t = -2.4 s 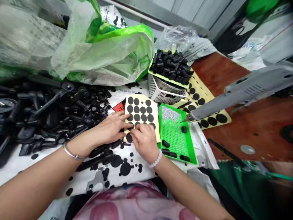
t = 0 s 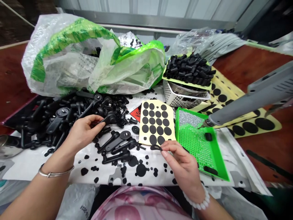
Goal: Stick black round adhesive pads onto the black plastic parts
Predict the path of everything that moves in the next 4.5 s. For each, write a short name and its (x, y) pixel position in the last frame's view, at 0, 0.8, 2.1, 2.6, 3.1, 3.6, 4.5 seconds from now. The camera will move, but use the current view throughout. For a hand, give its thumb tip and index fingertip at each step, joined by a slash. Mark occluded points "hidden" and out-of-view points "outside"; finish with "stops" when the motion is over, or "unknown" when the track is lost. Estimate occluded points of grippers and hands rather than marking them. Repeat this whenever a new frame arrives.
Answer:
black round adhesive pad: (156, 147) (146, 136) (143, 142) (142, 142) (141, 140) (142, 137) (142, 138)
black plastic crank handle: (104, 120) (135, 147) (135, 147) (135, 147) (134, 146) (136, 145) (138, 144)
left hand: (107, 123)/(105, 121) (133, 146)/(137, 135) (141, 151)/(142, 134) (143, 148)/(143, 133) (144, 144)/(141, 131) (139, 143)/(142, 130) (141, 141)/(139, 131)
right hand: (163, 151)/(162, 153) (142, 149)/(148, 118) (147, 138)/(151, 141) (147, 139)/(149, 141) (145, 138)/(148, 141) (148, 134)/(149, 139) (149, 136)/(148, 137)

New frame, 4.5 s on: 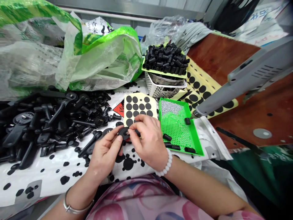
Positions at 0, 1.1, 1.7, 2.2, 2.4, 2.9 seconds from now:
black plastic crank handle: (121, 140) (117, 145) (104, 157) (113, 159) (112, 145) (103, 140)
bunch of black plastic crank handles: (92, 144) (92, 144) (92, 144) (104, 143) (99, 142) (98, 146)
left hand: (122, 136)/(122, 127) (117, 133)/(123, 129) (106, 159)/(92, 130) (99, 150)/(101, 127) (96, 149)/(97, 128) (97, 148)/(98, 130)
right hand: (130, 129)/(129, 131) (121, 136)/(122, 130) (119, 154)/(117, 145) (114, 163)/(113, 160) (117, 156)/(115, 153) (106, 138)/(107, 132)

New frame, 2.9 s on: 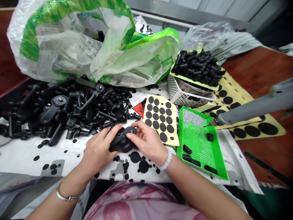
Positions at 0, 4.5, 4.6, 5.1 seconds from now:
yellow sheet of black round pads: (160, 119) (160, 119) (161, 118) (166, 113)
right hand: (128, 135)/(129, 129) (165, 136)/(161, 133) (161, 142)/(160, 134) (169, 132)/(165, 129)

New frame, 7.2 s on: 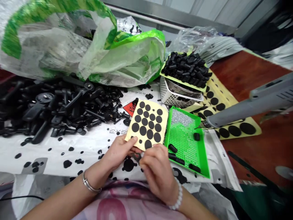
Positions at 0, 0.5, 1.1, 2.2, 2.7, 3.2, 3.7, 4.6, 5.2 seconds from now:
black round adhesive pad: (136, 156) (148, 142) (153, 140) (151, 134) (153, 137) (152, 136) (137, 130) stops
black plastic crank handle: hidden hidden (114, 120) (119, 126) (115, 123) stops
black plastic crank handle: hidden hidden hidden hidden hidden (76, 95) (121, 129) (125, 133) (128, 136)
left hand: (140, 137)/(139, 140) (107, 119)/(110, 110) (120, 129)/(118, 118) (119, 127)/(118, 123) (108, 121)/(108, 117) (80, 98)/(79, 86) (129, 133)/(129, 118) (135, 134)/(135, 121) (130, 132)/(133, 123)
right hand: (146, 162)/(141, 163) (157, 151)/(154, 151) (160, 150)/(158, 149) (159, 139)/(157, 142) (160, 142)/(159, 145) (158, 141)/(157, 143) (144, 128)/(146, 132) (140, 127)/(142, 132) (140, 128)/(140, 132)

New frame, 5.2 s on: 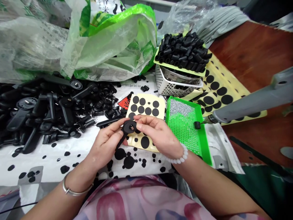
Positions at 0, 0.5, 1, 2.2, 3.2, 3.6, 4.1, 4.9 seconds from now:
black round adhesive pad: (130, 126) (130, 126) (133, 131) (129, 131) (128, 133) (126, 132) hidden hidden
black plastic crank handle: (124, 134) (123, 131) (123, 133) (121, 136) (123, 138) (120, 144) (91, 139) (79, 149)
left hand: (126, 130)/(129, 119) (129, 133)/(126, 117) (128, 137)/(130, 121) (128, 135)/(129, 124) (127, 134)/(128, 127) (124, 130)/(127, 127) (105, 136)/(104, 132) (139, 152)/(142, 140)
right hand: (135, 124)/(137, 129) (135, 131)/(136, 136) (139, 127)/(142, 132) (135, 130)/(136, 134) (129, 130)/(134, 124) (127, 136)/(127, 131) (147, 127)/(144, 129) (147, 141)/(147, 145)

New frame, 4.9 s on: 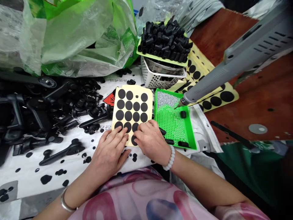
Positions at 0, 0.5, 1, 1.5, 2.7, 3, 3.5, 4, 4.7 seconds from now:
black round adhesive pad: (134, 140) (135, 139) (133, 142) (141, 144) (116, 133) (119, 135) (120, 134) (118, 132) (114, 132)
black plastic crank handle: hidden hidden hidden hidden (99, 137) (112, 139) (113, 141) (113, 139) (108, 145)
left hand: (129, 148)/(131, 136) (129, 148)/(129, 134) (129, 147)/(129, 135) (129, 151)/(130, 137) (108, 133)/(107, 119) (119, 139)/(122, 123) (122, 139)/(123, 122) (121, 135)/(120, 124) (111, 129)/(116, 125)
right hand: (137, 136)/(137, 139) (137, 133)/(135, 132) (137, 140)/(136, 144) (151, 148)/(147, 149) (126, 128)/(130, 133) (127, 130)/(131, 134) (126, 130)/(130, 133) (126, 128)/(127, 132) (123, 126)/(124, 130)

